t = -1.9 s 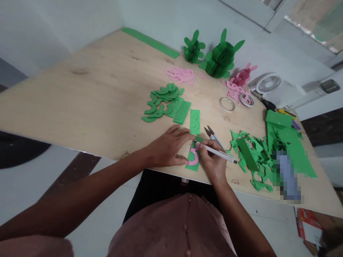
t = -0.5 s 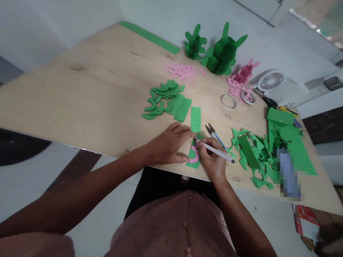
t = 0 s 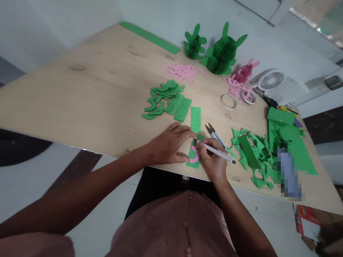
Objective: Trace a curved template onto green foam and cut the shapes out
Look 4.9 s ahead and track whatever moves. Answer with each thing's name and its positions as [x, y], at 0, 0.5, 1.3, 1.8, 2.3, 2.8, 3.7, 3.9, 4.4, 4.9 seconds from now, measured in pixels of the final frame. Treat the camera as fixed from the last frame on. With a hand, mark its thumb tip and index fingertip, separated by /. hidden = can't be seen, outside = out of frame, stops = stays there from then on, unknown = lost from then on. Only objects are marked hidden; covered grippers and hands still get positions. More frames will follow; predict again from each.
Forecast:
left hand: [189, 159]/[198, 138] [189, 159]/[199, 138] [189, 160]/[198, 138] [189, 159]/[197, 139] [188, 159]/[197, 140] [188, 160]/[195, 147] stops

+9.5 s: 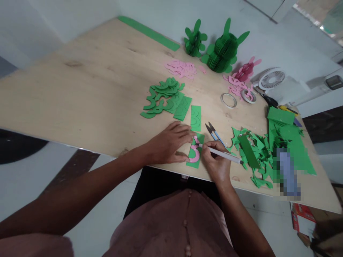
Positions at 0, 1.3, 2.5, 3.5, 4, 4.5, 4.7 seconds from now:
white pen: [221, 154] [229, 160] [212, 171] [220, 165] [217, 162] stops
right hand: [204, 146]/[203, 149] [211, 149]/[210, 152] [200, 159]/[197, 155] [202, 155]/[201, 155] [199, 152]/[199, 154] stops

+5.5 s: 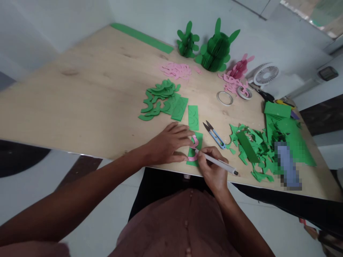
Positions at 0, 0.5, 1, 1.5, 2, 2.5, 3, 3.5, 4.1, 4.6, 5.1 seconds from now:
white pen: [217, 162] [218, 164] [219, 165] [219, 165] stops
right hand: [201, 154]/[200, 156] [202, 154]/[201, 158] [203, 155]/[202, 159] [204, 157]/[203, 160] [204, 157]/[203, 161] stops

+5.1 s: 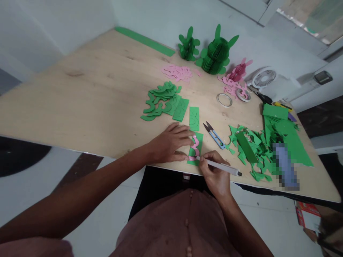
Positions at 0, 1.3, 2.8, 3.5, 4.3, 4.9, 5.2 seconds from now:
white pen: [220, 166] [219, 165] [227, 175] [224, 177] [208, 173] [201, 162] [204, 173]
pink curved template: [195, 148] [195, 148] [195, 148] [195, 148] [189, 151] [177, 140] [174, 142]
green foam rectangle: [195, 151] [195, 151] [195, 151] [195, 151] [195, 149] [187, 147] [187, 150]
left hand: [188, 158]/[194, 149] [187, 159]/[194, 148] [188, 161]/[193, 150] [189, 158]/[196, 151] [190, 157]/[194, 145] [177, 150]/[183, 140] [168, 140]/[170, 134]
right hand: [202, 158]/[202, 162] [201, 157]/[201, 162] [216, 160]/[212, 152] [214, 162]/[211, 152] [200, 162]/[201, 148] [193, 153]/[193, 140] [197, 163]/[192, 152]

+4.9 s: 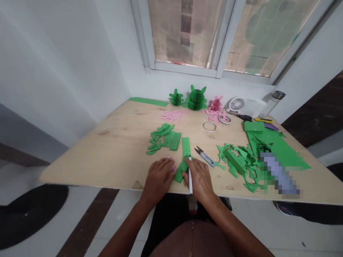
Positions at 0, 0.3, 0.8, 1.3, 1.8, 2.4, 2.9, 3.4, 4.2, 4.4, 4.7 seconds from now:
white pen: [190, 176] [194, 186] [192, 169] [191, 165] [194, 160] [192, 155] [193, 153] [201, 144] [208, 138] stops
pink curved template: [173, 164] [171, 166] [171, 168] [176, 158] [183, 150] [185, 146] [177, 157] stops
green foam rectangle: [182, 169] [182, 171] [181, 171] [183, 173] [187, 165] [189, 167] [189, 164] [180, 162] [188, 161] [200, 163] [196, 170]
left hand: [173, 172]/[177, 163] [165, 165]/[167, 161] [166, 159]/[168, 159] [170, 155]/[166, 157] [185, 153]/[186, 154] [188, 147]/[187, 147] [179, 153]/[179, 150] [181, 156]/[179, 160] [177, 154]/[179, 155] [166, 160]/[166, 156] [170, 158]/[175, 156]
right hand: [186, 172]/[184, 161] [190, 180]/[184, 171] [188, 167]/[188, 157] [195, 159]/[193, 153] [195, 154]/[193, 148] [196, 151]/[192, 145] [198, 150]/[194, 144] [204, 142]/[199, 138] [188, 157]/[194, 165] [200, 161]/[206, 169] [196, 169]/[201, 177]

